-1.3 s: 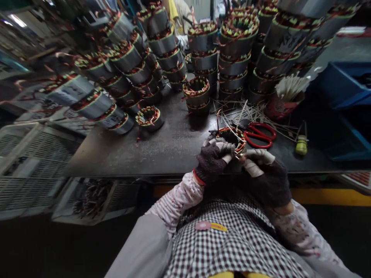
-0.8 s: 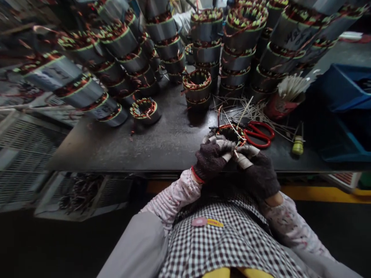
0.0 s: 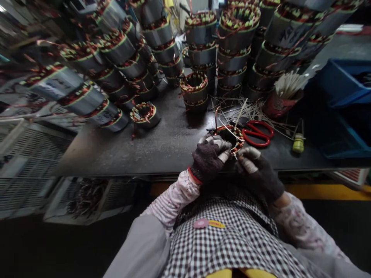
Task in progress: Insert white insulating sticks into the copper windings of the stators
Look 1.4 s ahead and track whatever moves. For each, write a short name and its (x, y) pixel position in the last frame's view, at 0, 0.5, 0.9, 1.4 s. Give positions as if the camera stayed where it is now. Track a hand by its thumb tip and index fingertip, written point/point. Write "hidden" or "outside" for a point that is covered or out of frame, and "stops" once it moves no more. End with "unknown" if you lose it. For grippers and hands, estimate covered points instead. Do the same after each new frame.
red-handled scissors: (254, 133) (254, 133) (256, 134) (271, 151)
white insulating stick: (235, 154) (245, 138) (238, 138) hidden
left hand: (230, 151)/(232, 148) (232, 155)/(230, 148) (227, 155)/(226, 143) (223, 158)/(219, 142)
right hand: (239, 153)/(241, 154) (260, 121)/(257, 120) (252, 139)/(258, 135) (262, 156)/(261, 154)

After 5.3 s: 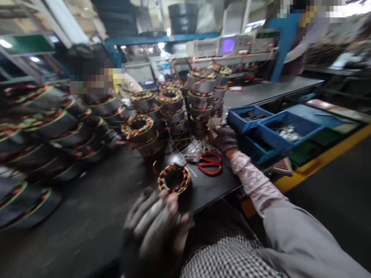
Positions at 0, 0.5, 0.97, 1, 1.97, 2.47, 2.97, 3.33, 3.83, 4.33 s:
white insulating stick: hidden (203, 159) (197, 169) (197, 170) (184, 190) (185, 189) (191, 194) hidden hidden hidden
left hand: (168, 193)/(162, 191) (180, 181)/(175, 185) (182, 190)/(183, 183) (182, 190)/(182, 184) (185, 189)/(185, 187) (186, 190)/(185, 188) (185, 190)/(185, 187) (183, 192)/(185, 189) (178, 195)/(183, 193) (169, 205)/(170, 192)
right hand: (210, 133)/(212, 129) (205, 177)/(199, 172) unknown

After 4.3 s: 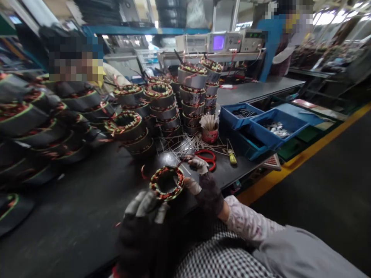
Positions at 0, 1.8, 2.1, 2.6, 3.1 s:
left hand: (160, 205)/(161, 192) (170, 190)/(165, 181) (172, 191)/(172, 191) (172, 194)/(174, 191) (173, 198)/(173, 190)

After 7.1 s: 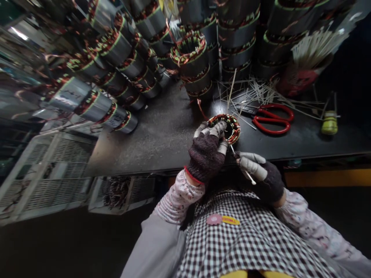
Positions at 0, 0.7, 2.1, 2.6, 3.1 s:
white insulating stick: (234, 153) (235, 149) hidden (254, 121) (232, 129)
left hand: (222, 138)/(224, 124) (221, 138)/(225, 133) unknown
right hand: (241, 167)/(231, 158) (238, 156)/(234, 152) (228, 138)/(225, 136) (268, 116)/(267, 111) (268, 121)/(273, 119)

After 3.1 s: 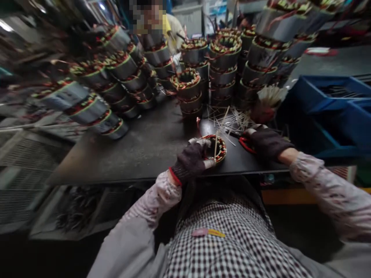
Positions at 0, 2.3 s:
copper-wound stator: (212, 151) (197, 147)
red-handled scissors: (247, 141) (236, 138)
left hand: (216, 159)/(212, 146) (209, 158)/(203, 154)
right hand: (245, 140)/(248, 139) (235, 138)/(234, 133)

